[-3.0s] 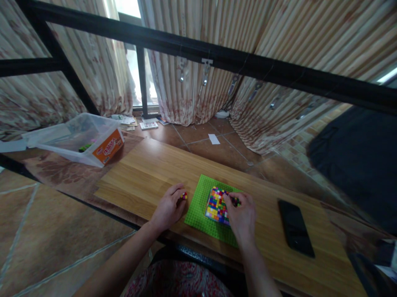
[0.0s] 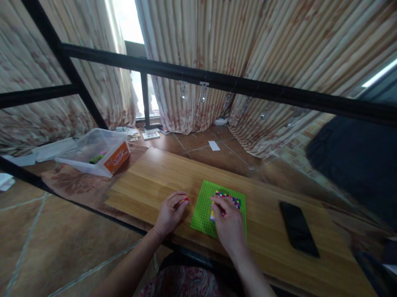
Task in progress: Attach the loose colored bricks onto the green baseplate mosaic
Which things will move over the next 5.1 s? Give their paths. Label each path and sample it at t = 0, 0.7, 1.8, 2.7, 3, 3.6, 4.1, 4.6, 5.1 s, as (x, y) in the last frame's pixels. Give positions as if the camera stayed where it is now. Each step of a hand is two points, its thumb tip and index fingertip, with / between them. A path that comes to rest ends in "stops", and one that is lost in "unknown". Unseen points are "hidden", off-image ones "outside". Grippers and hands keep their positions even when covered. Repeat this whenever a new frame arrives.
small red brick: (187, 200) (188, 198) (188, 198) (206, 215) (210, 220) (232, 218) (230, 203) (227, 203) (230, 203)
left hand: (187, 201)/(190, 201) (188, 200)/(189, 200) (188, 201)/(189, 200) (206, 215)/(209, 219) (210, 220)/(212, 228) (205, 218)/(207, 219) (191, 203)/(193, 199) stops
right hand: (215, 204)/(208, 200) (229, 203)/(223, 201) (231, 199)/(231, 200) (214, 222)/(209, 217) (213, 225)/(207, 219) (236, 223)/(229, 218) (232, 204)/(228, 205) stops

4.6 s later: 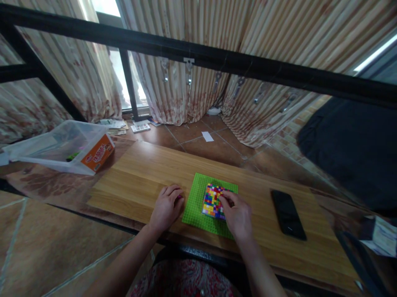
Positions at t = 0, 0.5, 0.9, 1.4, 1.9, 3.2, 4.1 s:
small pale pink brick: (179, 196) (179, 196) (179, 196) (179, 196) (177, 197) (226, 194) hidden
left hand: (182, 198)/(185, 194) (182, 198)/(185, 194) (181, 198)/(184, 194) (177, 200)/(182, 189) (169, 207)/(175, 187) (177, 199)/(181, 191) (177, 199)/(181, 192)
right hand: (222, 196)/(220, 194) (224, 196)/(222, 196) (224, 194)/(221, 195) (224, 195)/(221, 197) (182, 201)/(179, 200) (227, 194)/(224, 195) (223, 192)/(225, 189)

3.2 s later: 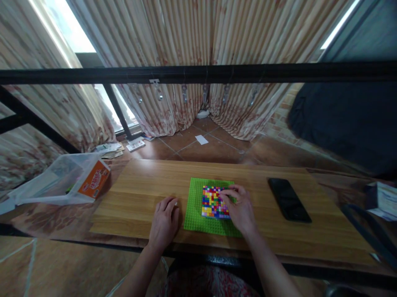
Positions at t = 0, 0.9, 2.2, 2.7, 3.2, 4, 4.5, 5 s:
left hand: (176, 209)/(179, 200) (177, 209)/(179, 200) (170, 213)/(168, 195) (169, 214)/(170, 197) (174, 209)/(174, 198) (174, 209)/(174, 198) (174, 210)/(174, 198) (170, 214)/(169, 197)
right hand: (222, 193)/(220, 195) (219, 192)/(221, 188) (178, 202)/(174, 204) (212, 202)/(206, 200) (226, 196)/(222, 196) (232, 194)/(231, 194) (224, 193)/(230, 186) (221, 194)/(225, 187)

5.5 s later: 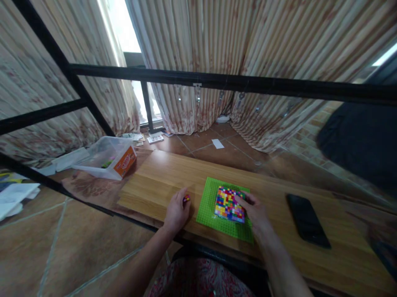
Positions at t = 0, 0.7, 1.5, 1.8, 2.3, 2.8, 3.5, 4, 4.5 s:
left hand: (187, 201)/(188, 189) (186, 200)/(189, 191) (186, 200)/(190, 194) (187, 200)/(190, 195) stops
right hand: (236, 196)/(239, 192) (191, 202)/(184, 202) (191, 201)/(185, 199) (198, 202)/(190, 200) (246, 205)/(243, 204) (239, 199)/(238, 198) (241, 198)/(241, 195) (239, 197)/(241, 195) unknown

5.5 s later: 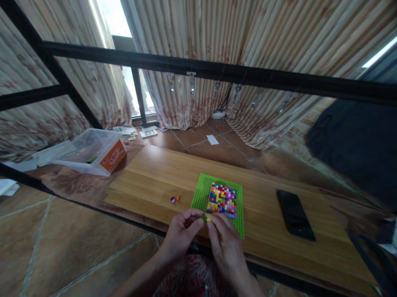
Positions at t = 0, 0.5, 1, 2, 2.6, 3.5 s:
small yellow brick: (209, 220) (241, 201) (236, 197) (234, 198) hidden hidden
small orange brick: (178, 198) (178, 198) hidden hidden hidden (196, 204)
small purple brick: (173, 200) hidden hidden hidden hidden (194, 211)
left hand: (203, 221)/(204, 216) (177, 200)/(178, 193) (179, 200)/(181, 198) (179, 200)/(182, 198) (179, 200)/(183, 199) (195, 206)/(196, 200)
right hand: (211, 224)/(204, 217) (242, 203)/(237, 204) (236, 197)/(235, 198) (236, 196)/(235, 198) (236, 196)/(237, 199) (199, 205)/(193, 202)

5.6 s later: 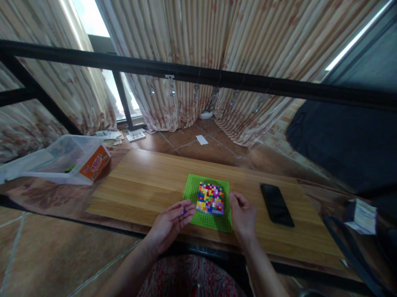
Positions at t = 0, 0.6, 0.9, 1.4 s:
small purple brick: (185, 212) (197, 204) (202, 200) (210, 195)
left hand: (187, 208)/(190, 203) (200, 222)/(202, 206) (202, 231)/(208, 212) (188, 208)/(193, 203)

